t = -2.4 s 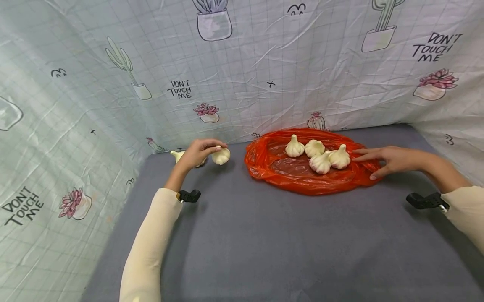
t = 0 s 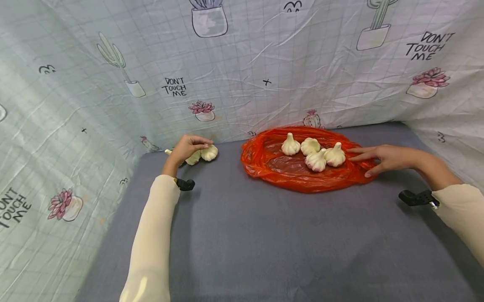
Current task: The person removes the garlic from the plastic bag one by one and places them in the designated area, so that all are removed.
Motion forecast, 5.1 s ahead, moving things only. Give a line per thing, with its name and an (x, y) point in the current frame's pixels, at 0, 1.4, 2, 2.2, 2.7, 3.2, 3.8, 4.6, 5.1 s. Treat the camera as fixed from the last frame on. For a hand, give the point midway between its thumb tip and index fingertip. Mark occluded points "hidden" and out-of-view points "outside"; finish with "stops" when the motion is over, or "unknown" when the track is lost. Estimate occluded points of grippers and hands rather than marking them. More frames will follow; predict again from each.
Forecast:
left hand: (208, 144) (246, 135) (273, 135) (280, 134) (289, 131) (293, 139) (297, 144) stops

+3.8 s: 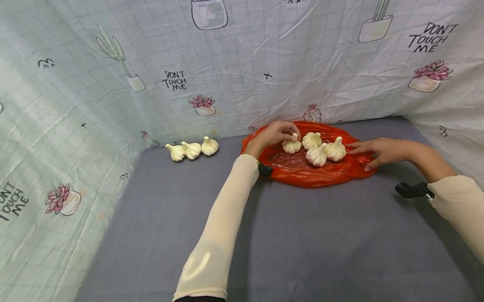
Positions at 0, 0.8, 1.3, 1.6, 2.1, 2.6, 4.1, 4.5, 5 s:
white garlic bulb: (292, 145) (291, 145) (291, 146) (289, 143) (271, 144) (249, 146) (199, 158) (197, 160) (193, 162)
left hand: (298, 139) (297, 141) (298, 142) (297, 139) (276, 141) (254, 140) (198, 151) (196, 153) (191, 155)

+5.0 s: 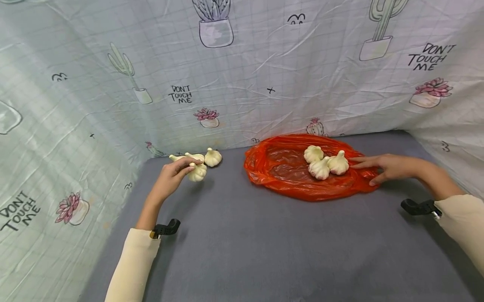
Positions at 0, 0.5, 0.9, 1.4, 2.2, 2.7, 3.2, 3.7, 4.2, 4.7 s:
white garlic bulb: (197, 172) (194, 174) (189, 175) (184, 175) (179, 175) (176, 176) stops
left hand: (195, 165) (192, 167) (187, 168) (181, 168) (175, 168) (172, 168) (170, 170) (170, 170) (170, 165) (182, 154)

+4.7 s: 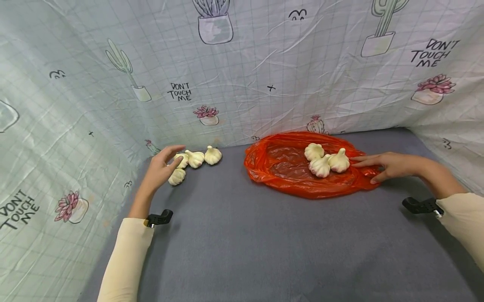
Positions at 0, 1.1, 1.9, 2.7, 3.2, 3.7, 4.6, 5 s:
left hand: (182, 153) (241, 156) (293, 158) (314, 157) (320, 159) (323, 159) (325, 161) (328, 162)
right hand: (360, 175) (359, 165) (358, 169) (359, 168) (363, 162) (373, 163) (359, 169) (361, 170)

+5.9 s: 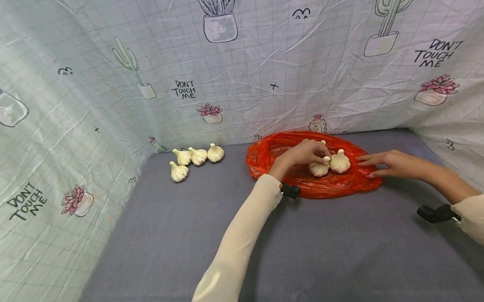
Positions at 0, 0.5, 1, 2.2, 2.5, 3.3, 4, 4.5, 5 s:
white garlic bulb: (319, 168) (318, 168) (312, 164) (280, 164) (273, 164) (251, 168) (236, 171) (225, 174) (217, 176)
left hand: (329, 162) (329, 162) (322, 158) (288, 158) (280, 157) (256, 160) (241, 164) (229, 167) (220, 168)

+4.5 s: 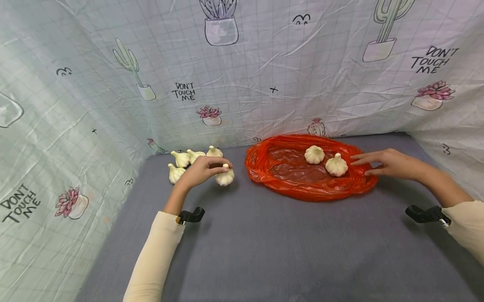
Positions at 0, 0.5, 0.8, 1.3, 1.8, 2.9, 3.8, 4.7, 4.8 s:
white garlic bulb: (225, 176) (216, 178) (212, 179) (207, 180) (203, 179) (197, 178) (194, 173) stops
left hand: (229, 169) (219, 171) (215, 171) (210, 173) (207, 172) (199, 170) (194, 166) (198, 160) (200, 159)

